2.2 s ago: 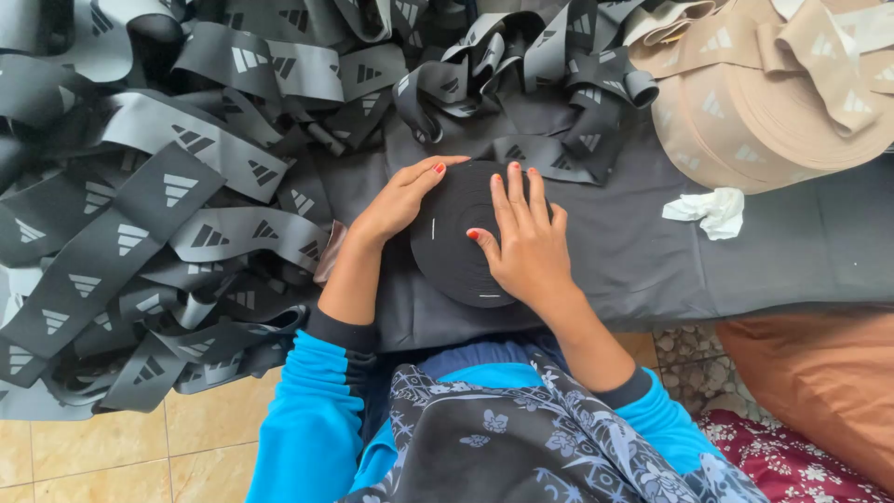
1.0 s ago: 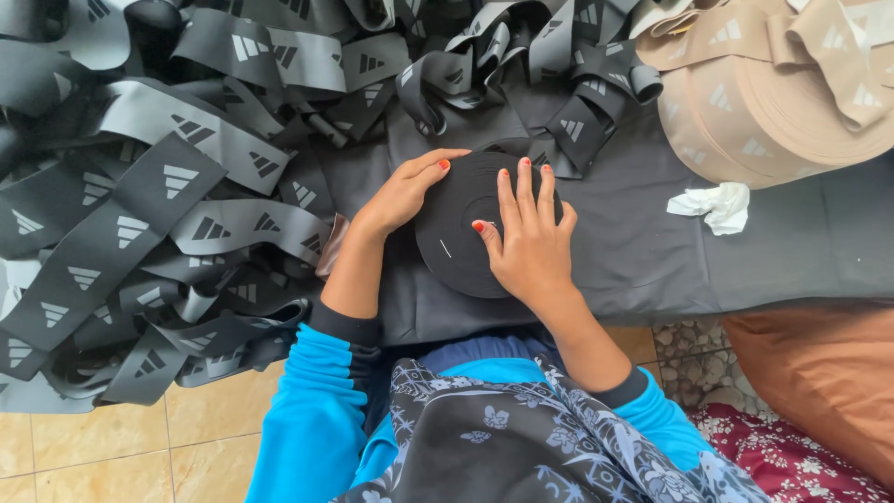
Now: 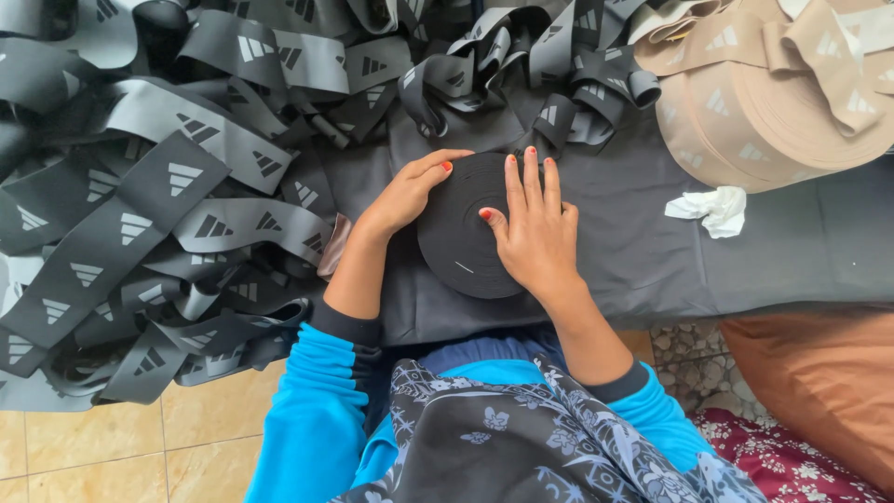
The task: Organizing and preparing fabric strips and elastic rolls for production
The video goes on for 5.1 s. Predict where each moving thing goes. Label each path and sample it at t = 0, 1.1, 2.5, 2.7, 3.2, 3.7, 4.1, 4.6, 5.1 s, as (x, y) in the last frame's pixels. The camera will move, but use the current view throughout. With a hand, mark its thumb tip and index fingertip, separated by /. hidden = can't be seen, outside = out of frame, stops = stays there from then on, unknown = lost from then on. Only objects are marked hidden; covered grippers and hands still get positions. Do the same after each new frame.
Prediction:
loose black and gray logo elastic strip: (570, 119) (572, 122) (562, 137) (562, 137) (576, 142) (579, 142) (577, 139) (584, 120) (580, 122)
right hand: (482, 208)/(511, 158) (580, 124)/(567, 101) (460, 215)/(476, 159) (485, 224)/(516, 172) (476, 228)/(470, 178) (450, 213)/(463, 151) (464, 230)/(477, 176) (460, 217)/(476, 146) (474, 225)/(500, 174)

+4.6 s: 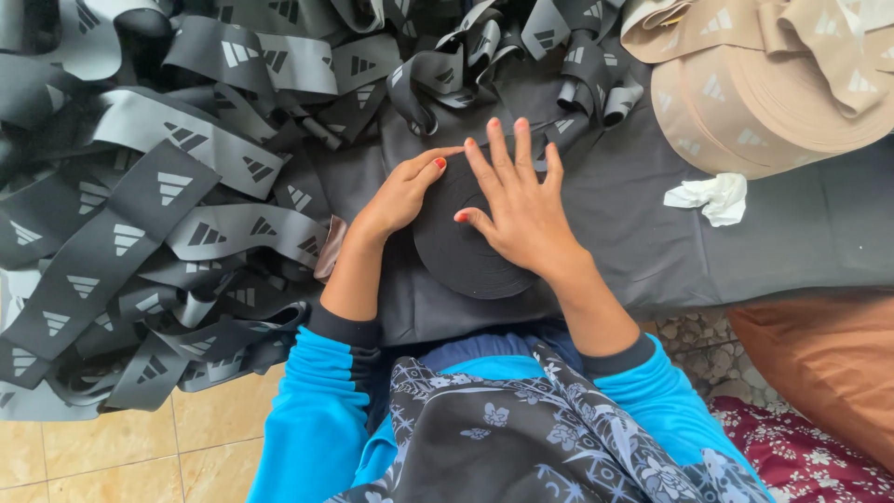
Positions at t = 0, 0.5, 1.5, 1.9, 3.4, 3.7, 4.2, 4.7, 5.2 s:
black elastic roll: (483, 225) (482, 224) (485, 218) (485, 222) (494, 210) (490, 211) (491, 210) (465, 209) (461, 216)
loose black and gray logo elastic strip: (576, 112) (572, 114) (548, 91) (548, 91) (504, 108) (502, 107) (522, 104) stops
left hand: (442, 159)/(463, 148) (439, 164)/(462, 151) (439, 165)/(460, 148) (441, 171)/(464, 151) (431, 167)/(445, 149) (426, 168)/(441, 154) (452, 231)/(427, 186) (429, 179)/(446, 137) (444, 167)/(448, 135)
right hand: (456, 213)/(470, 142) (470, 221)/(495, 169) (564, 197)/(565, 167) (560, 257)/(555, 234) (427, 261)/(435, 231) (492, 191)/(517, 138) (501, 178)/(524, 140) (510, 236)/(542, 200) (523, 184)/(514, 156)

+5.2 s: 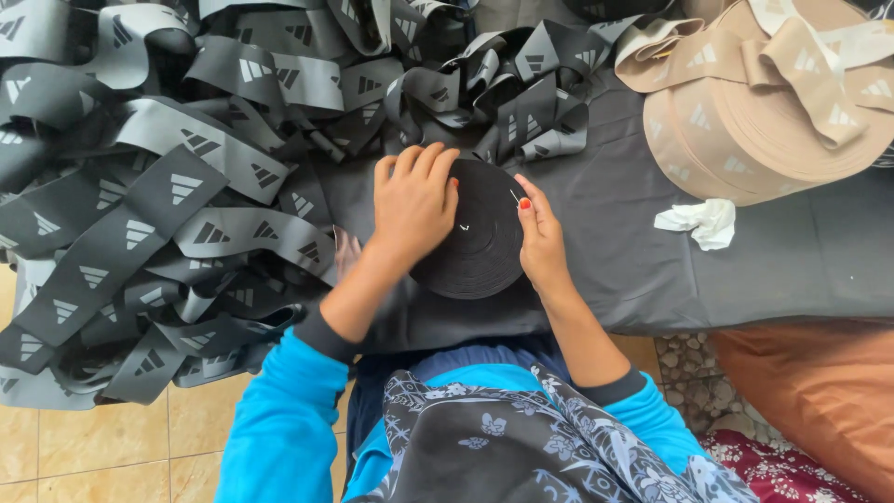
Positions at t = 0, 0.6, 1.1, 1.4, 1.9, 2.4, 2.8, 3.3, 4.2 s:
loose black and gray logo elastic strip: (527, 119) (527, 119) (527, 119) (527, 119) (580, 143) (532, 165) (537, 165) (540, 138) (573, 141)
left hand: (451, 180)/(456, 150) (479, 229)/(469, 167) (527, 252)/(481, 175) (537, 240)/(503, 169) (513, 264)/(515, 186) (511, 264)/(512, 201) (512, 264)/(516, 194) stops
right hand: (526, 199)/(517, 172) (515, 182)/(498, 162) (525, 190)/(510, 175) (544, 171)/(528, 166) (574, 162)/(566, 151) (625, 150)/(620, 139) (523, 201)/(502, 150) (547, 158)/(559, 137) (564, 183)/(555, 169)

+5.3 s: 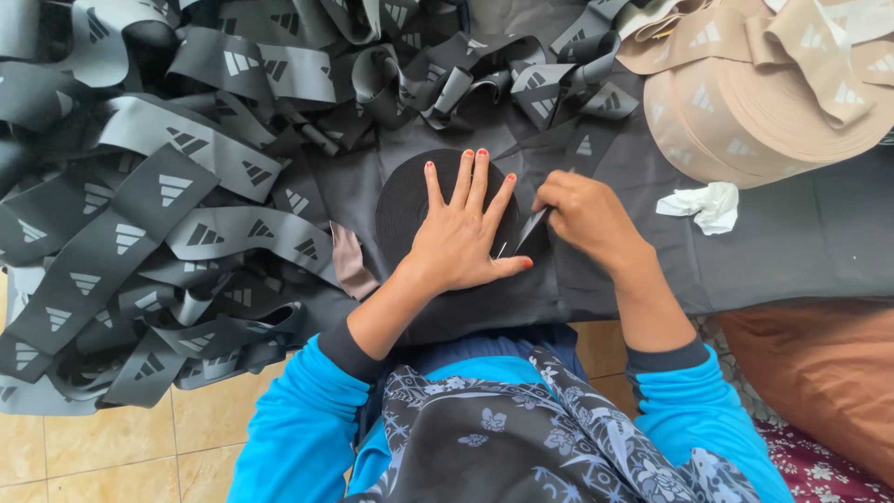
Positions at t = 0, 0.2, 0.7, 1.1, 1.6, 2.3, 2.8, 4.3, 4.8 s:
loose black and gray logo elastic strip: (562, 156) (561, 155) (565, 148) (565, 148) (565, 148) (553, 141) (558, 143) (532, 148) (524, 152)
left hand: (526, 262)/(508, 176) (525, 274)/(508, 177) (517, 258)/(511, 174) (506, 295)/(480, 197) (505, 278)/(473, 198) (471, 290)/(482, 212) (486, 251)/(458, 173) (469, 269)/(483, 177) (491, 264)/(501, 190)
right hand: (548, 211)/(545, 210) (538, 196)/(534, 200) (545, 216)/(578, 178) (520, 230)/(528, 196) (515, 230)/(524, 194) (510, 202)/(510, 171) (518, 203)/(518, 173) (516, 204)/(524, 182) (537, 186)/(525, 182)

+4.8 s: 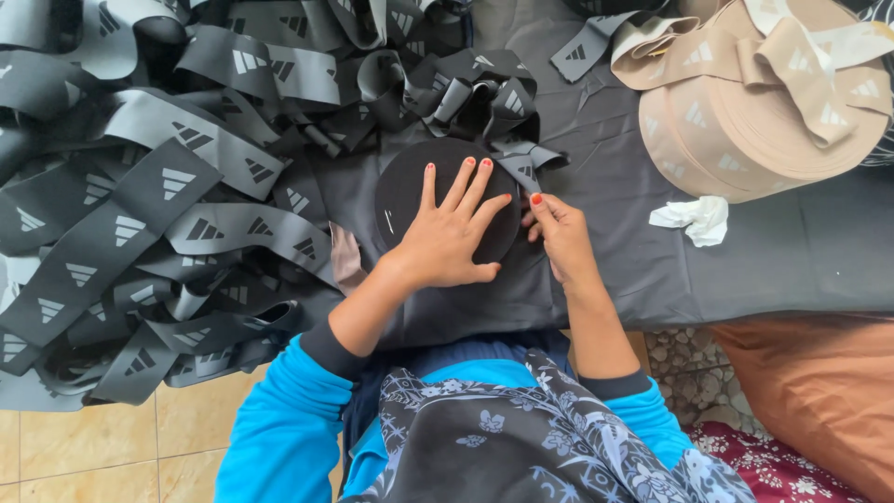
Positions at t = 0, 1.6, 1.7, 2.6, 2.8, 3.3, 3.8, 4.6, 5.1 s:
loose black and gray logo elastic strip: (524, 161) (546, 134) (526, 143) (593, 76) (564, 113) (554, 134) (521, 80) (589, 88) (559, 45)
left hand: (491, 269)/(502, 197) (503, 243)/(515, 216) (504, 243)/(508, 220) (502, 237)/(509, 226) (500, 238)/(506, 228) (500, 237)/(506, 229) stops
right hand: (537, 194)/(525, 190) (608, 81)/(597, 89) (606, 88)/(609, 84) outside (578, 59)/(578, 78) (513, 160)/(502, 103) (537, 93)/(527, 54) (516, 151)/(527, 87) (633, 29)/(614, 13)

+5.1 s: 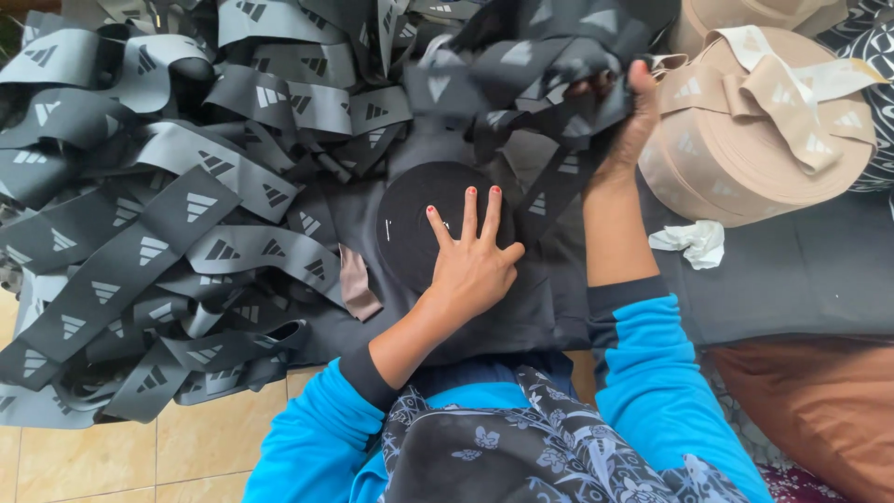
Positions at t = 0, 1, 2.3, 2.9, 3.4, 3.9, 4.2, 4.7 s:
loose black and gray logo elastic strip: (559, 84) (497, 82) (564, 152) (566, 141) stops
left hand: (509, 264)/(503, 251) (508, 263)/(503, 248) (529, 261)/(514, 201) (514, 253)/(506, 204) (516, 250)/(509, 204) (510, 250)/(502, 206) (510, 256)/(504, 209) (487, 238)/(447, 183)
right hand: (628, 69)/(610, 55) (497, 106)/(513, 79) (558, 200)/(542, 206) (539, 251)/(568, 218) (524, 280)/(525, 249) (514, 226)/(509, 198) (510, 217)/(507, 193) (511, 218)/(508, 193)

